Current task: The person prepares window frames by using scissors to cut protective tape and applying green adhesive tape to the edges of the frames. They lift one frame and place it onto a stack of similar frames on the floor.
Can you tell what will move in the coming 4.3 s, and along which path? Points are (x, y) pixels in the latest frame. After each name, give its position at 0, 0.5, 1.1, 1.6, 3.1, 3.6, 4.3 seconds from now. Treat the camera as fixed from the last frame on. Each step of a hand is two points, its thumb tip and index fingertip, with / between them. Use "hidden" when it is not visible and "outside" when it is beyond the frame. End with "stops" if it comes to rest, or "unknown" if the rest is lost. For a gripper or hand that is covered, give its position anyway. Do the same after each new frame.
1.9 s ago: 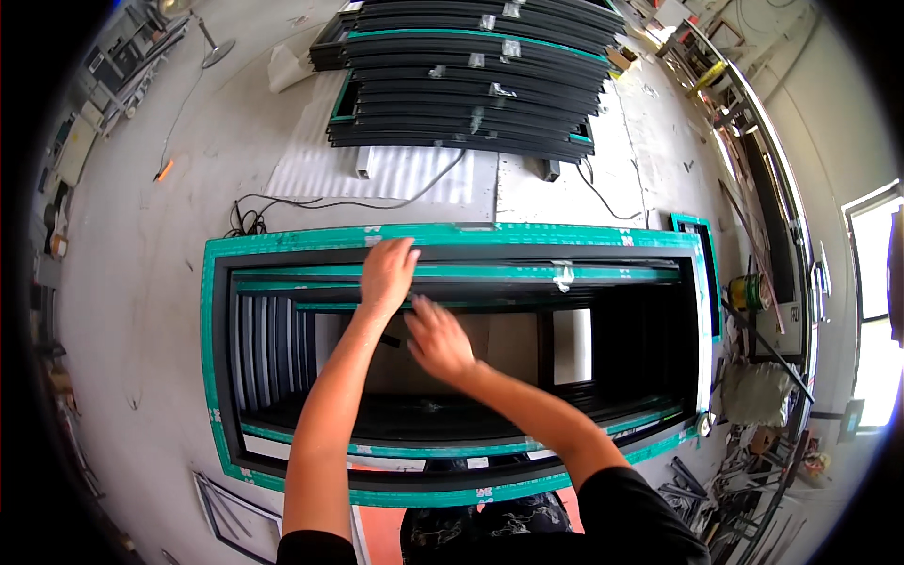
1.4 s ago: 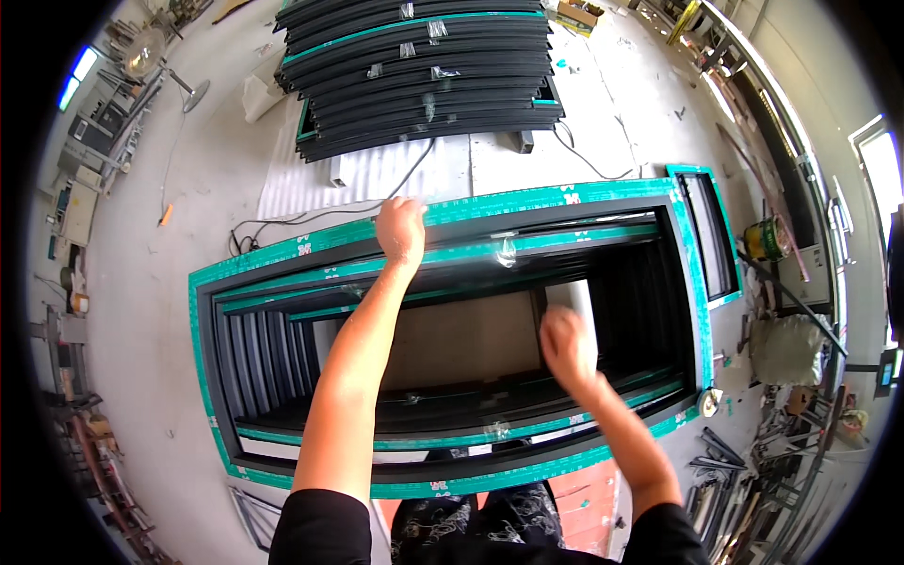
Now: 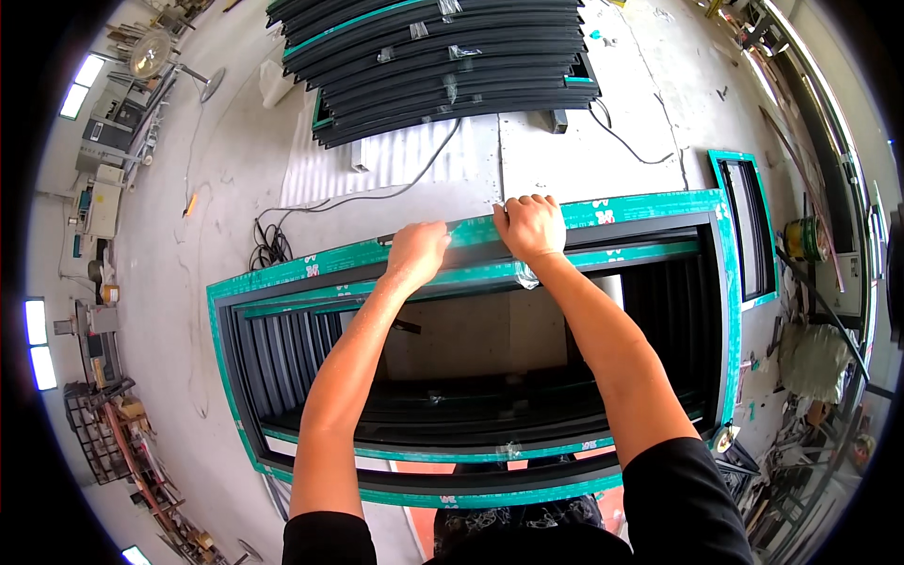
large black window frame with green film: (477, 350) (469, 353) (464, 357) (460, 360) (446, 363) (432, 370) (519, 333)
strip of green protective film: (469, 230) (468, 232) (437, 239) stops
left hand: (446, 239)/(435, 241) (446, 231)/(437, 236) (448, 279)/(417, 231) (412, 273)/(385, 230) (417, 267)/(387, 228) (400, 272)/(369, 232) (338, 248)/(318, 227)
right hand: (500, 208)/(514, 220) (501, 209)/(515, 221) (508, 211)/(519, 220) (574, 229)/(585, 227) (606, 215)/(597, 223) (608, 224)/(600, 232) (573, 498)/(565, 501)

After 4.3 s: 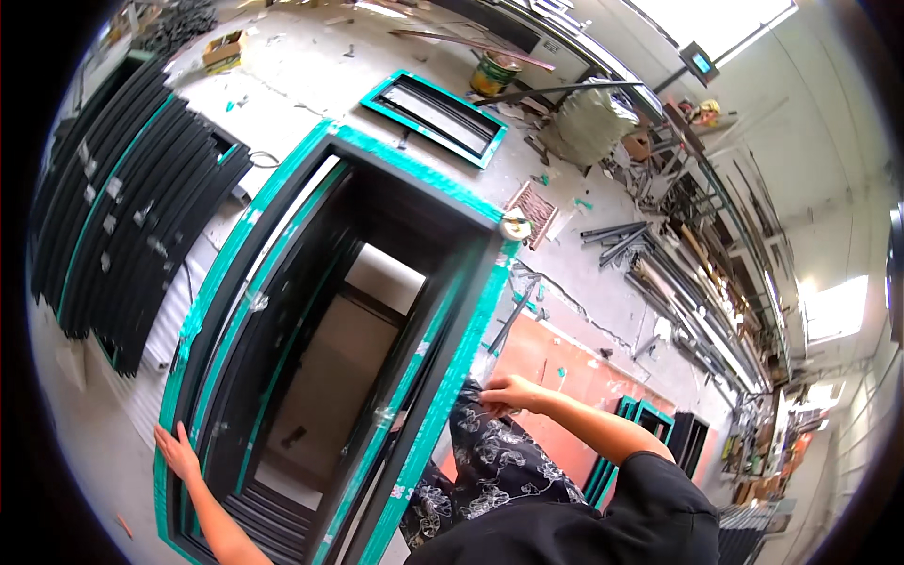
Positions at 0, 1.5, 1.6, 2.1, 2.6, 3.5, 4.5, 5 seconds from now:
large black window frame with green film: (332, 353) hidden hidden hidden (279, 327) (302, 410) stops
yellow-handled scissors: hidden (472, 407) (493, 408) (494, 411) (515, 412) (335, 328) (235, 312) (220, 404)
strip of green protective film: (190, 342) (190, 342) (190, 342) (190, 342) (190, 342) (190, 342) (160, 351) (144, 414)
left hand: (177, 423)/(157, 423) (340, 396)/(299, 390) (349, 383)/(314, 378) (351, 386)/(329, 389) (382, 392)/(373, 394) (228, 371)/(218, 373) (158, 354)/(165, 359) (145, 416)/(150, 415)
right hand: (483, 395)/(486, 403) (474, 400)/(471, 405) (492, 400)/(491, 403) (492, 404)/(490, 409) (516, 409)/(511, 414) (333, 349)/(331, 349) (209, 320)/(217, 332) (196, 398)/(209, 429)

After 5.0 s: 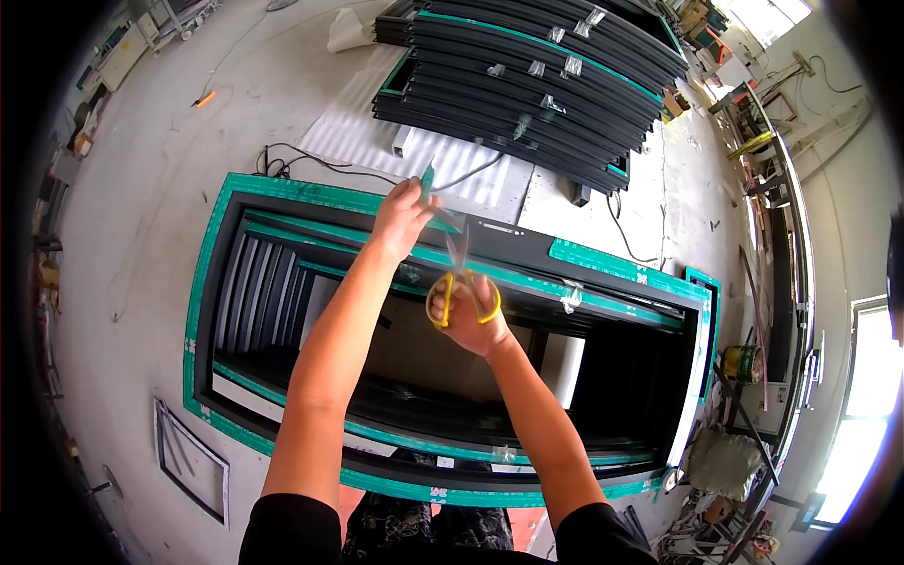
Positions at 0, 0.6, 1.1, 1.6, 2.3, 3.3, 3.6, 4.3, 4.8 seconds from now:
large black window frame with green film: (452, 353) (452, 353) (507, 368) (520, 370) (520, 359) (487, 356) (496, 355) (505, 317) (484, 304)
yellow-handled scissors: (460, 282) (508, 368) (638, 455) (599, 483) (643, 456) stops
strip of green protective film: (428, 186) (340, 347) (352, 398) stops
blue tape measure: (671, 480) (671, 480) (671, 480) (671, 480) (671, 480) (667, 491) (628, 524) (633, 475) (646, 468)
left hand: (416, 181)/(421, 190) (328, 336)/(329, 348) (446, 429)/(431, 435) (526, 463)/(510, 461) (532, 467)/(519, 465) (468, 461)/(456, 462) (475, 458)/(463, 455) (598, 452)/(581, 450) (586, 462)/(567, 451)
right hand: (489, 274)/(447, 287) (520, 372)/(514, 377) (663, 463)/(676, 460) (616, 486)/(610, 495) (669, 481)/(678, 475) (674, 497)/(659, 480) (628, 522)/(618, 520) (626, 475)/(620, 475) (615, 466)/(620, 466)

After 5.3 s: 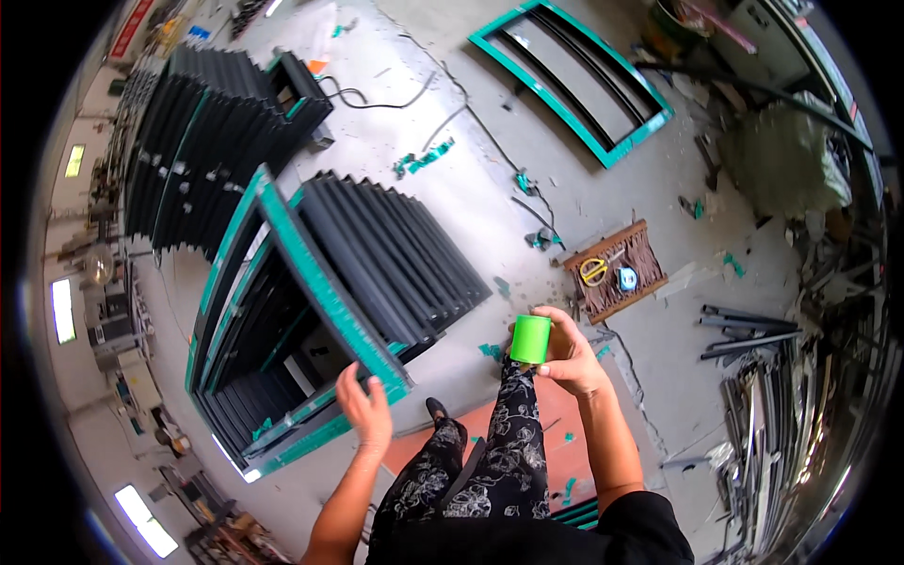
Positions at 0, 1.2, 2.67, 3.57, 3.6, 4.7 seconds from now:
bright green tape roll: (530, 339) (232, 532) (199, 491) (221, 489) (225, 488) (310, 482)
left hand: (371, 379)/(357, 368) (262, 508)/(254, 506) (231, 472)/(230, 470) (226, 434)/(226, 436) (230, 429)/(229, 431) (301, 438)/(298, 435)
right hand: (539, 376)/(533, 311) (269, 509)/(240, 501) (242, 479)/(231, 455) (261, 470)/(266, 462) (265, 472)/(270, 465) (353, 468)/(353, 468)

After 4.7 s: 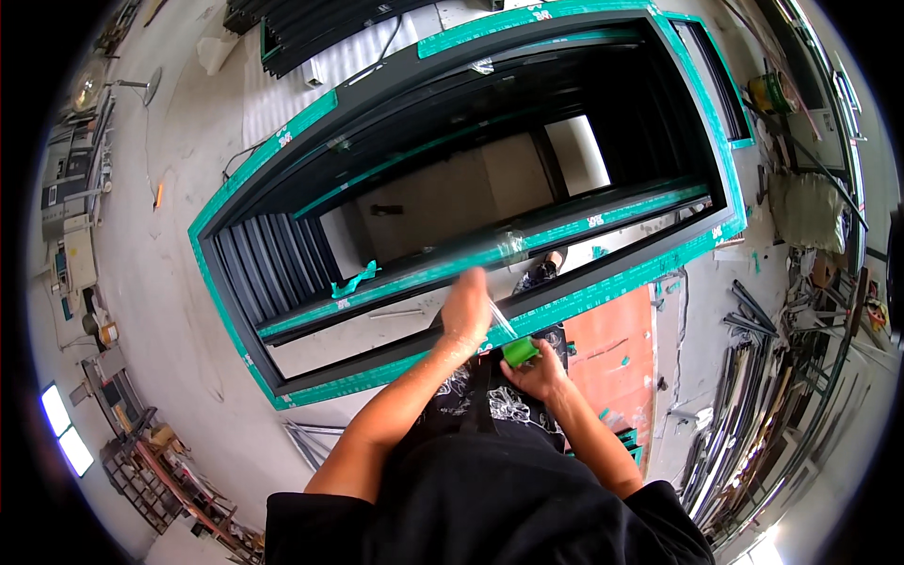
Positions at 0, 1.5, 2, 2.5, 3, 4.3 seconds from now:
bright green tape roll: (520, 352) (460, 288) (491, 346) (481, 292) (474, 323) (464, 300)
left hand: (481, 287)/(478, 281) (471, 294)/(465, 286) (498, 359)/(494, 328) (479, 303)/(481, 285) (475, 337)/(475, 317) (456, 286)/(474, 293)
right hand: (533, 340)/(517, 345) (488, 342)/(479, 316) (514, 331)/(484, 336) (496, 289)/(486, 288) (497, 350)/(465, 370) (486, 364)/(483, 363)

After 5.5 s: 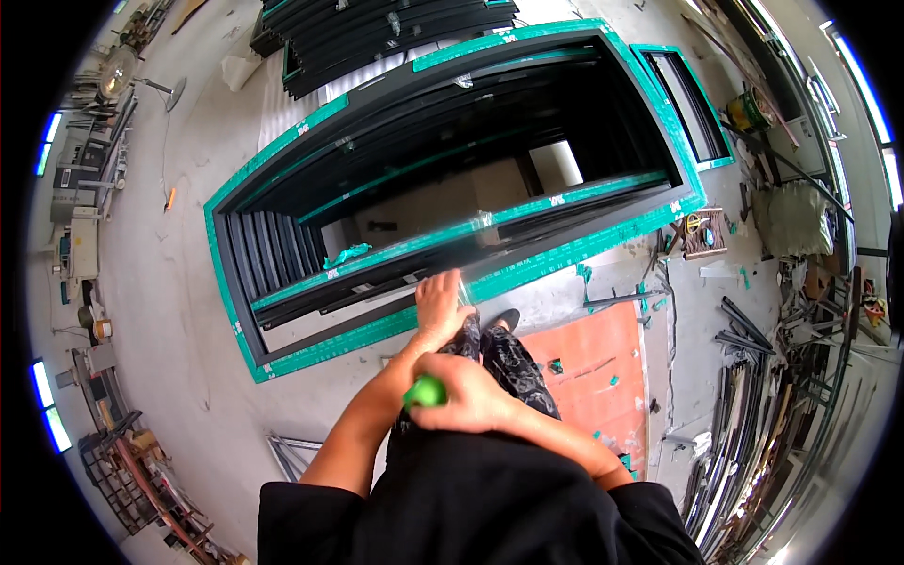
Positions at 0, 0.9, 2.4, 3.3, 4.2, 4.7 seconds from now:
large black window frame with green film: (452, 191) (404, 181) (323, 176) (341, 90) (340, 31) (328, 61)
bright green tape roll: (425, 394) (514, 290) hidden hidden hidden outside
left hand: (470, 310)/(458, 272) (438, 319)/(424, 298) (376, 296)/(395, 304) (346, 209)/(370, 200) (324, 168)/(344, 159) (332, 170)/(355, 173)
right hand: (418, 413)/(420, 382) (498, 268)/(496, 263) outside outside outside outside

